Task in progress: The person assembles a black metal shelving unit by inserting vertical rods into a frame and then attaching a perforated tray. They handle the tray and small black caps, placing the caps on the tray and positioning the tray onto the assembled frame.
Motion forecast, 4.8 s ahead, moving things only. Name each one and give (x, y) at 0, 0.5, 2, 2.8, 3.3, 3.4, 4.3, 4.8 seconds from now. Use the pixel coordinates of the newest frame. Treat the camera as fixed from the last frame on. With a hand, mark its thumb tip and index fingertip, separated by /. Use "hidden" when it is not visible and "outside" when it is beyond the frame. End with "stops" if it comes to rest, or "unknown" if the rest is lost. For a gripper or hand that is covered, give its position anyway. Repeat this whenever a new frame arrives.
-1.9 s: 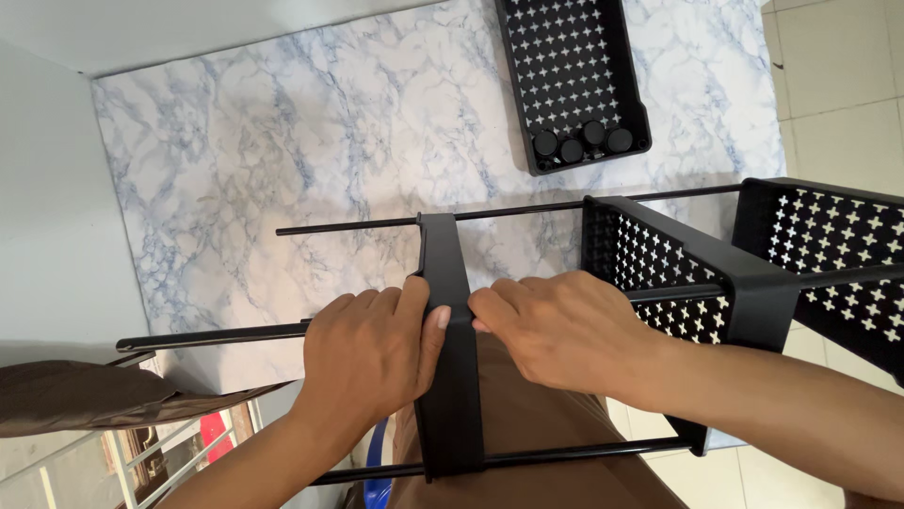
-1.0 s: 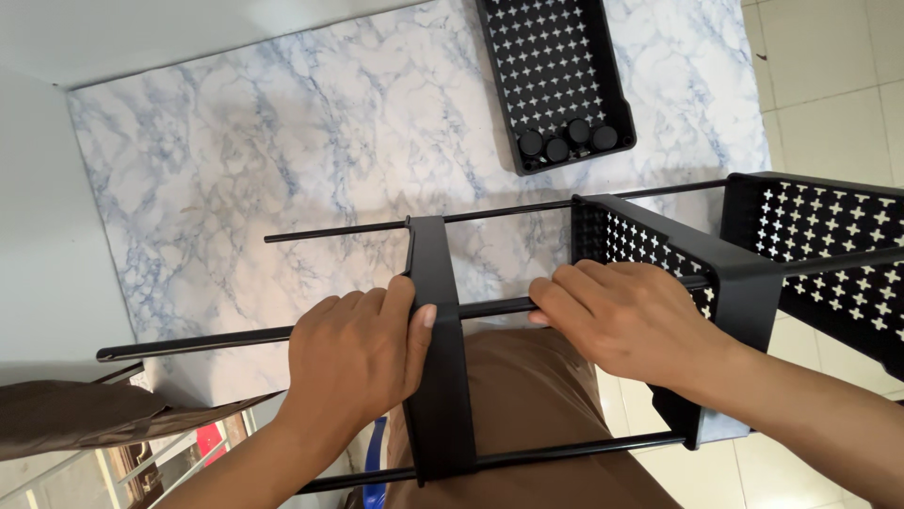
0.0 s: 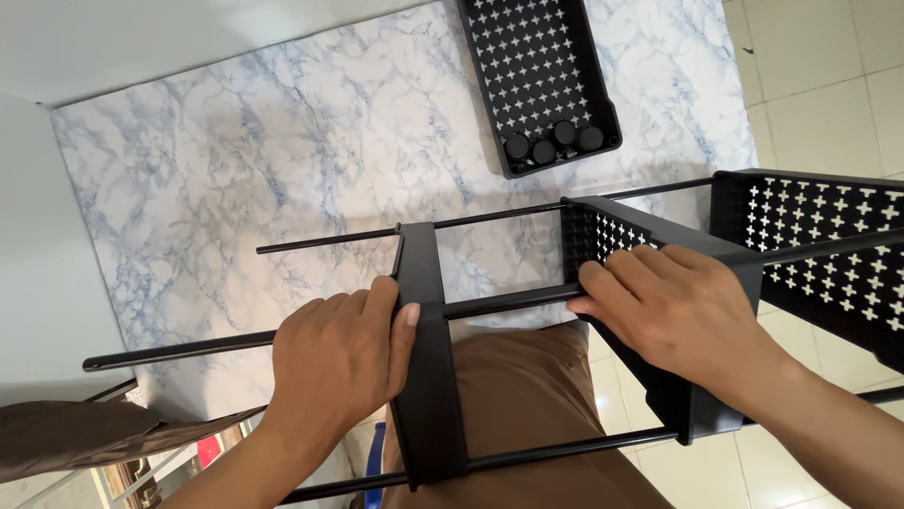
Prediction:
right hand: (573, 306)/(597, 281) (577, 291)/(613, 290) (443, 314)/(485, 336) (484, 317)/(466, 295) (458, 322)/(478, 313) (452, 318)/(473, 313) (523, 317)/(495, 282) (489, 315)/(522, 306)

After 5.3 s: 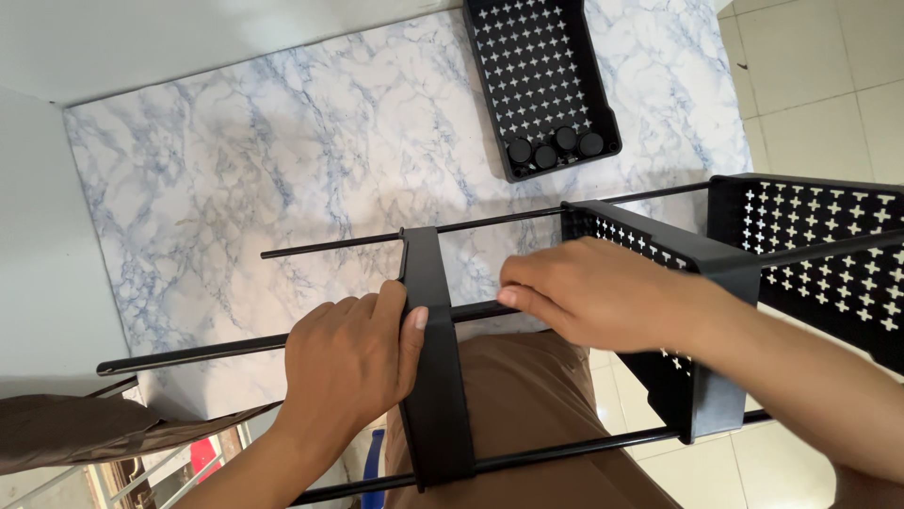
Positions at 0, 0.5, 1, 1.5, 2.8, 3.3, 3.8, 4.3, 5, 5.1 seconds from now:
right hand: (503, 298)/(529, 302) (547, 306)/(563, 292) (523, 297)/(584, 318) (549, 317)/(560, 272) (564, 326)/(576, 299) (487, 320)/(470, 294) (454, 321)/(484, 323) (464, 331)/(481, 288) (475, 325)/(506, 312) (469, 325)/(498, 320)

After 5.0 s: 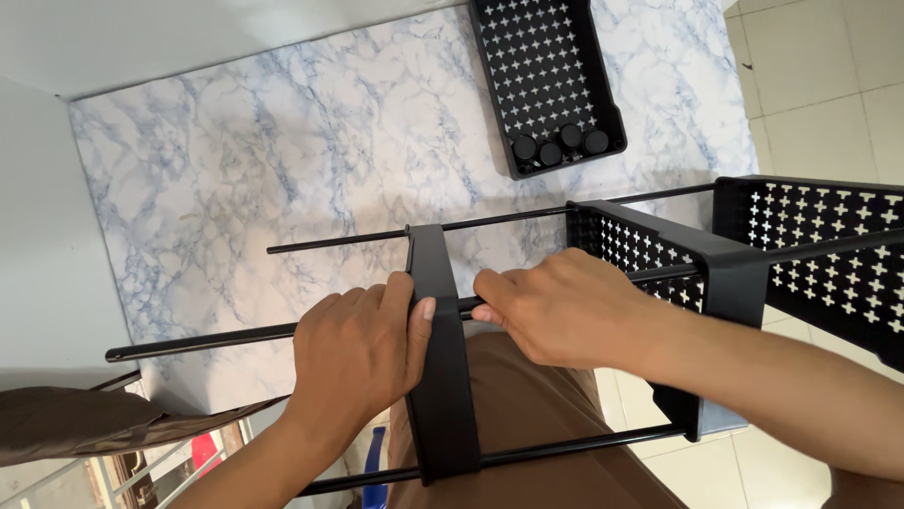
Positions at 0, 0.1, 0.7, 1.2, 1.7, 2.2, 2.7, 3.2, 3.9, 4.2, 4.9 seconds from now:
black shelving unit with perforated trays: (607, 270) (607, 269) (594, 260) (609, 262) (611, 265) (603, 264) (615, 310) (617, 337) (607, 347) (594, 348) (606, 368)
left hand: (427, 296)/(397, 316) (425, 297)/(397, 317) (423, 297)/(396, 309) (424, 295)/(396, 310) (420, 297)/(393, 311) (419, 294)/(394, 309) (412, 283)/(390, 294) (400, 269)/(377, 288) (467, 428)/(447, 365) (447, 429)/(397, 381) (412, 441)/(393, 399)
right hand: (483, 315)/(513, 303) (478, 315)/(506, 311) (528, 307)/(529, 280) (532, 297)/(569, 291) (525, 294)/(563, 305) (576, 292)/(610, 281) (581, 290)/(589, 247) (522, 487)/(518, 442) (495, 475)/(491, 445) (489, 466)/(498, 445) (523, 469)/(546, 459)

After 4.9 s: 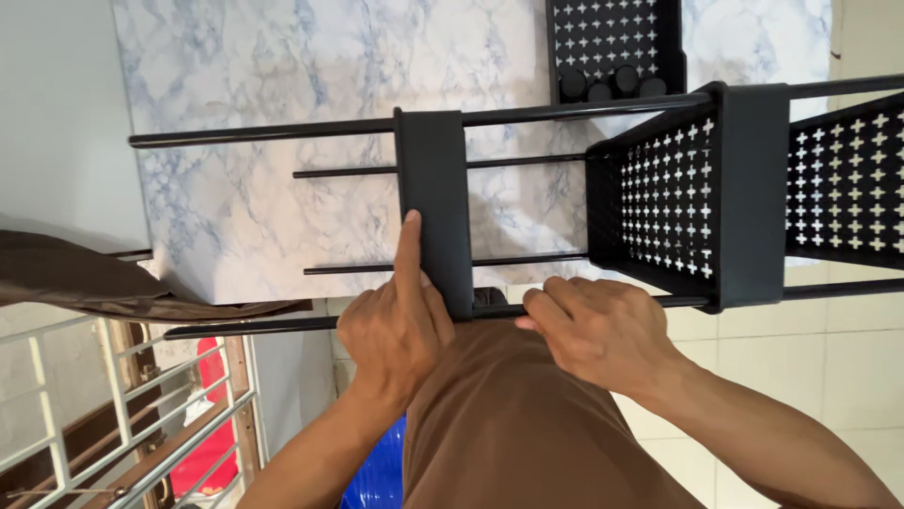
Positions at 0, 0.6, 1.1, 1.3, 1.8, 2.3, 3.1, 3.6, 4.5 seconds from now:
black shelving unit with perforated trays: (621, 205) (631, 226) (663, 244) (662, 245) (654, 237) (650, 238) (609, 230) (585, 217) (620, 211)
left hand: (412, 272)/(400, 210) (417, 282)/(396, 218) (416, 287)/(402, 230) (414, 287)/(402, 233) (412, 286)/(393, 233) (421, 293)/(395, 231) (451, 284)/(433, 209) (440, 279)/(422, 206) (431, 267)/(411, 201)
right hand: (519, 315)/(544, 306) (517, 323)/(541, 312) (576, 328)/(590, 303) (597, 324)/(614, 308) (587, 316)/(627, 321) (587, 321)/(625, 322) (473, 328)/(486, 316) (468, 323)/(474, 313) (490, 320)/(515, 314)

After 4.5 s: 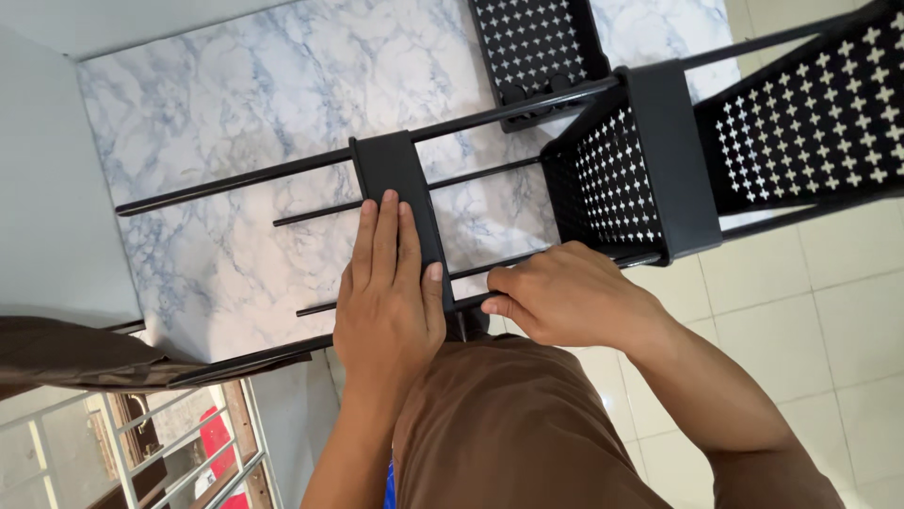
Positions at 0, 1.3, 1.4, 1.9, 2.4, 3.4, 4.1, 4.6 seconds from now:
right hand: (488, 308)/(511, 301) (526, 288)/(567, 286) (527, 287)/(560, 282) (550, 287)/(577, 284) (550, 273)/(578, 284) (467, 318)/(486, 310) (481, 314)/(476, 290) (472, 311)/(497, 305)

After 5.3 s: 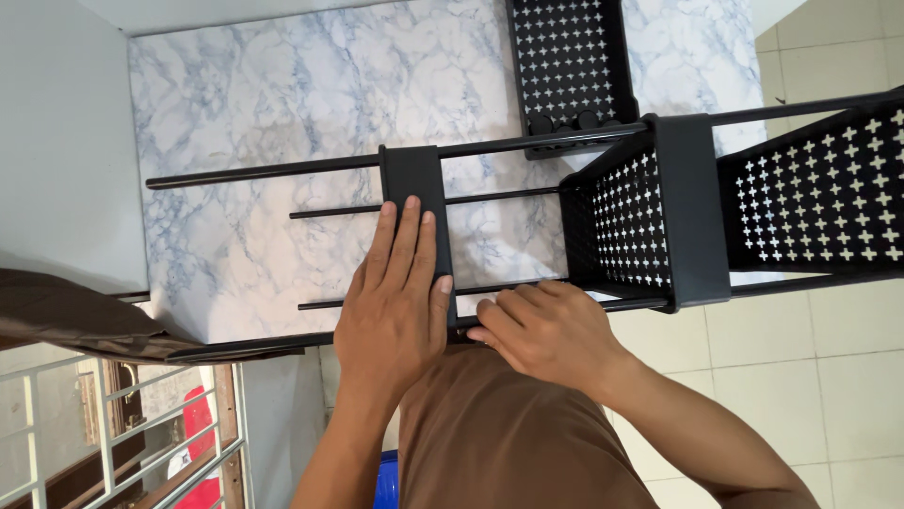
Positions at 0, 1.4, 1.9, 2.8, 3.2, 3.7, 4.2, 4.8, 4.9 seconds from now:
right hand: (468, 333)/(493, 314) (525, 323)/(550, 308) (541, 311)/(588, 316) (461, 328)/(476, 316) (461, 330)/(489, 330) (491, 330)/(495, 307) (502, 319)/(522, 318) (502, 320)/(520, 311) (520, 322)/(533, 299)

